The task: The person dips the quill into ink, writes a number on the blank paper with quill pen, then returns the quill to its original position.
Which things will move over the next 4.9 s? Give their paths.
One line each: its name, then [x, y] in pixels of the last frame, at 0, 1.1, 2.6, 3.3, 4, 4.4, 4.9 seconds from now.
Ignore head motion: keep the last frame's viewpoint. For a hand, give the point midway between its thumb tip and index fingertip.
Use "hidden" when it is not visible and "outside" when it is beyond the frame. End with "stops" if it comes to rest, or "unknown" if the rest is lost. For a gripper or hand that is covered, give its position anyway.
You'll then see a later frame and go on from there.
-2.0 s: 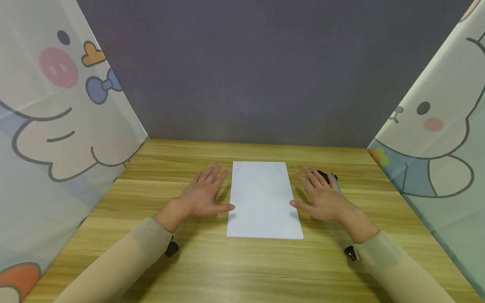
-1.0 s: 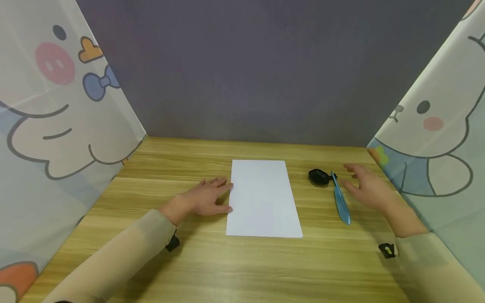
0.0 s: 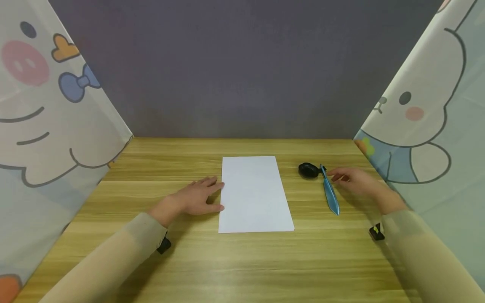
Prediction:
blue feather quill pen: [330, 191] [329, 191] [338, 152] [337, 152] [334, 150] stops
right hand: [335, 180] [331, 182] [332, 164] [330, 163] [326, 163] [326, 164] [327, 159]

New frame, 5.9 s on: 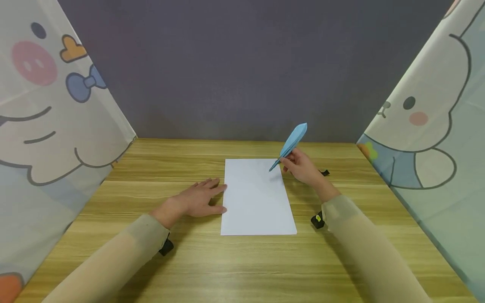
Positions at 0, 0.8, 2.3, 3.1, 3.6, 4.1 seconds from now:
blue feather quill pen: [289, 146] [275, 146] [275, 142] stops
right hand: [282, 159] [268, 158] [268, 152] stops

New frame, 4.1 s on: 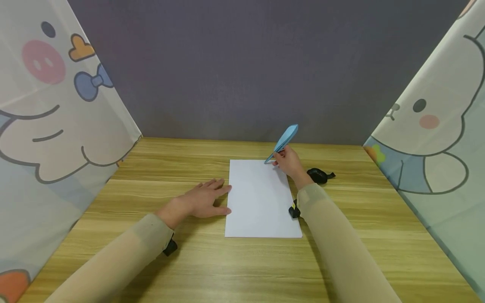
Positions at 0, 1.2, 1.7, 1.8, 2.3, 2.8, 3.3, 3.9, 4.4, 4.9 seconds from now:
blue feather quill pen: [282, 143] [282, 144] [279, 145] [279, 144] [277, 145] [274, 146] [272, 147] [270, 147] [268, 149] [265, 150]
right hand: [275, 153] [275, 153] [273, 153] [272, 154] [271, 154] [268, 155] [266, 157] [263, 159] [261, 159] [258, 161]

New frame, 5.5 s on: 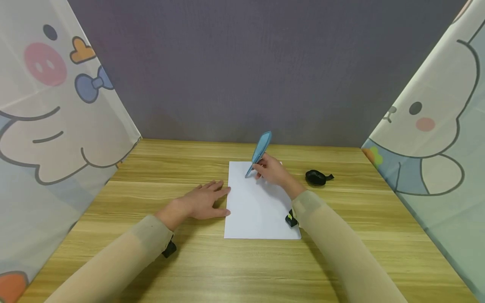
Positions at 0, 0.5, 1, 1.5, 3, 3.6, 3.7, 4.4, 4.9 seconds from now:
blue feather quill pen: [259, 153] [257, 155] [256, 157] [254, 159] [250, 166] [249, 170] [249, 171] [249, 175] [250, 177]
right hand: [253, 165] [251, 168] [249, 170] [247, 173] [243, 181] [243, 186] [243, 187] [244, 192] [245, 194]

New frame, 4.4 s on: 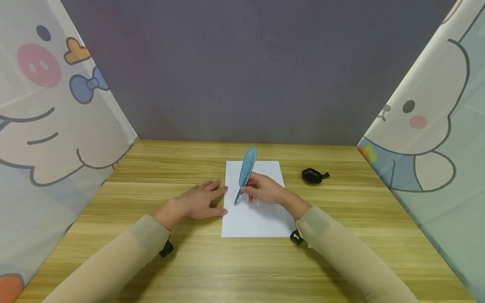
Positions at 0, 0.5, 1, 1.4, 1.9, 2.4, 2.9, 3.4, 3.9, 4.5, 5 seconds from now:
blue feather quill pen: [246, 174] [246, 176] [248, 178] [249, 180] [252, 182] [256, 184] [260, 185] [265, 186] [268, 186] [276, 185] [281, 184]
right hand: [241, 191] [241, 193] [243, 195] [245, 197] [248, 199] [252, 201] [257, 203] [261, 204] [265, 204] [272, 202] [278, 201]

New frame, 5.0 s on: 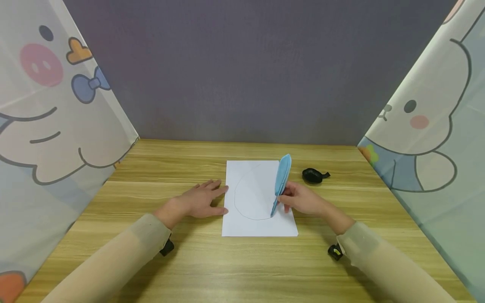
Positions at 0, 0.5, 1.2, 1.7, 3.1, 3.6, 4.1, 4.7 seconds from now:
blue feather quill pen: [281, 183] [284, 181] [289, 176] [290, 172] [286, 164] [284, 161] [280, 159] [276, 157]
right hand: [278, 200] [281, 199] [286, 193] [287, 188] [283, 176] [279, 173] [275, 171] [270, 170]

